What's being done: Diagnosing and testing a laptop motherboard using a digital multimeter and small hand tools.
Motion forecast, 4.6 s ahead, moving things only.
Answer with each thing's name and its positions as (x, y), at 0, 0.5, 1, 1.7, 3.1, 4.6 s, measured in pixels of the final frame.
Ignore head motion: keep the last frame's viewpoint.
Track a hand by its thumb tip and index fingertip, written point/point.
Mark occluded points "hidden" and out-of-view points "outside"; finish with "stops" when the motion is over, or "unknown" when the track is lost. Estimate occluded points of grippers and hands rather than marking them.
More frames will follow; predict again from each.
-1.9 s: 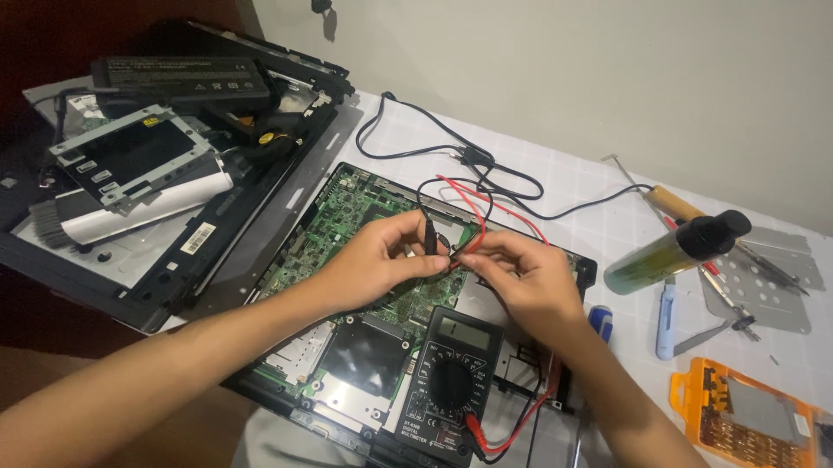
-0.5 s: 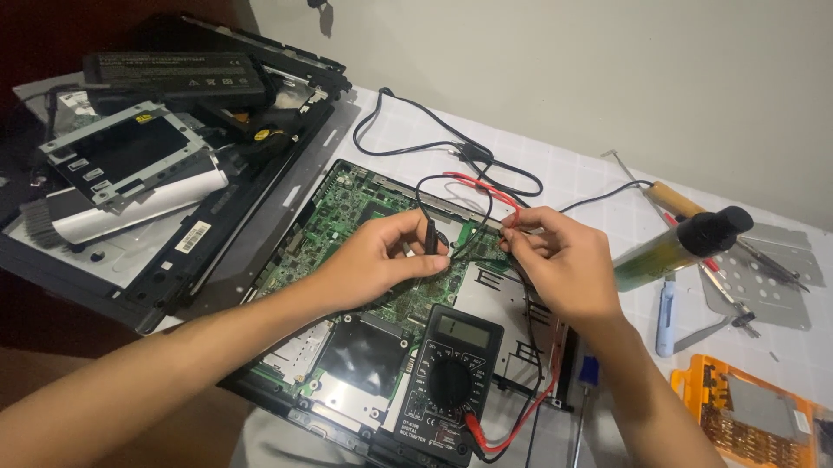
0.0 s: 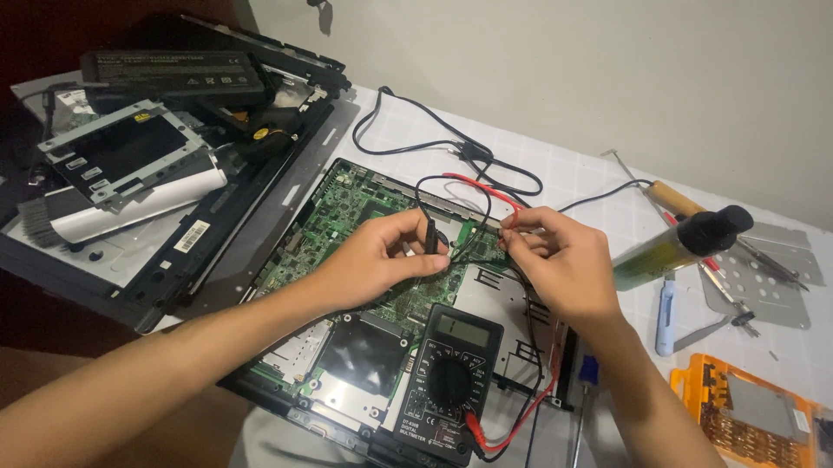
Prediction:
red multimeter probe: (509, 221) (509, 221) (508, 220) (508, 218) (505, 219) (487, 223)
right hand: (513, 240)/(505, 229) (510, 238)/(504, 228) (509, 239)/(506, 230) (505, 231)/(502, 220) (503, 234)/(503, 220) (493, 234)/(485, 224)

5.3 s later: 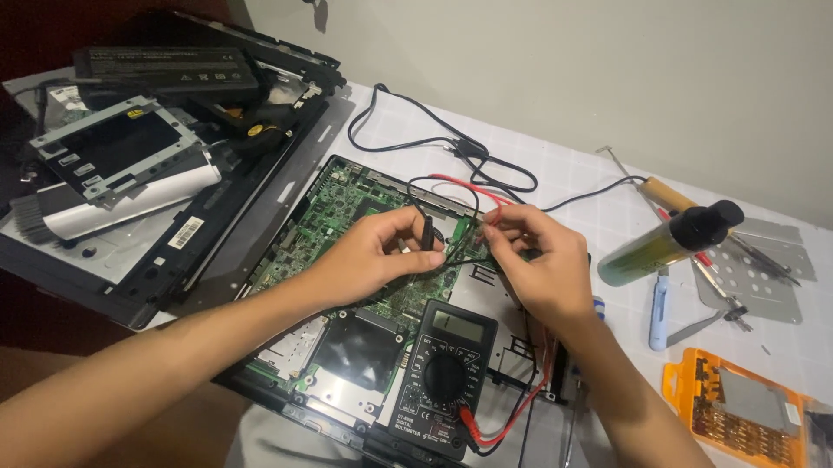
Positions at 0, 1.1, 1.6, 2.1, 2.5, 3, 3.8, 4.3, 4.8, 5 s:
red multimeter probe: (493, 216) (464, 246) (463, 249) (465, 246) (467, 246) (466, 247) stops
right hand: (488, 232)/(485, 219) (466, 255)/(462, 243) (463, 258)/(458, 246) (466, 254)/(461, 242) (467, 256)/(465, 242) (467, 256)/(466, 243) (462, 265)/(458, 250) (459, 266)/(457, 250) stops

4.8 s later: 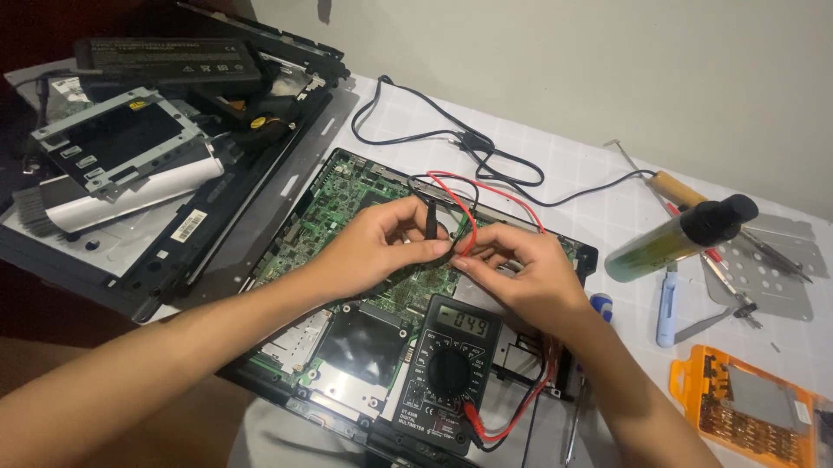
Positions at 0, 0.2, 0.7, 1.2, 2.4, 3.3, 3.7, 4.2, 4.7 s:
black multimeter probe: (431, 221) (431, 222) (432, 223) (433, 226) (424, 222) (430, 228) (433, 227) (451, 242) (437, 233)
left hand: (442, 253)/(434, 247) (443, 252)/(435, 247) (444, 253)/(436, 247) (445, 255)/(434, 249) (441, 250)/(432, 244) (443, 259)/(435, 249) (446, 258)/(435, 246) (455, 270)/(441, 254) (443, 261)/(436, 252)

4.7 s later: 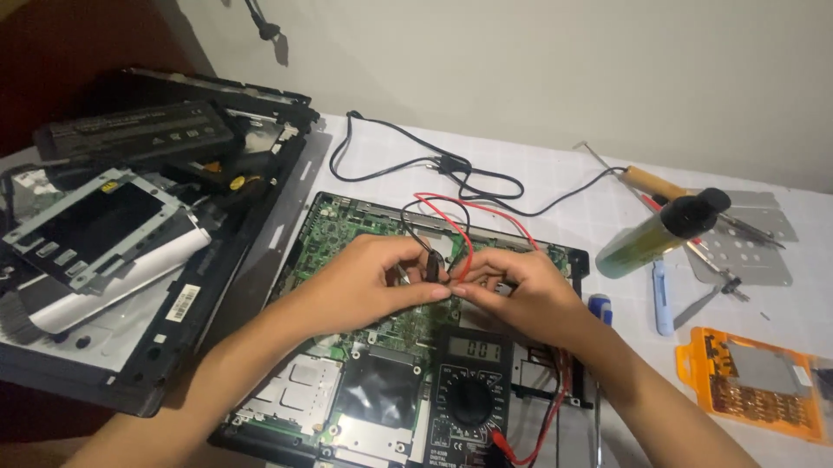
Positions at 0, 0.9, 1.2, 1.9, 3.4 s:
black multimeter probe: (432, 266) (429, 262) (425, 257) (424, 256) (327, 162)
left hand: (444, 294)/(434, 285) (439, 288)/(430, 277) (438, 290)/(429, 275) (434, 288)/(427, 277) (340, 181)/(361, 177)

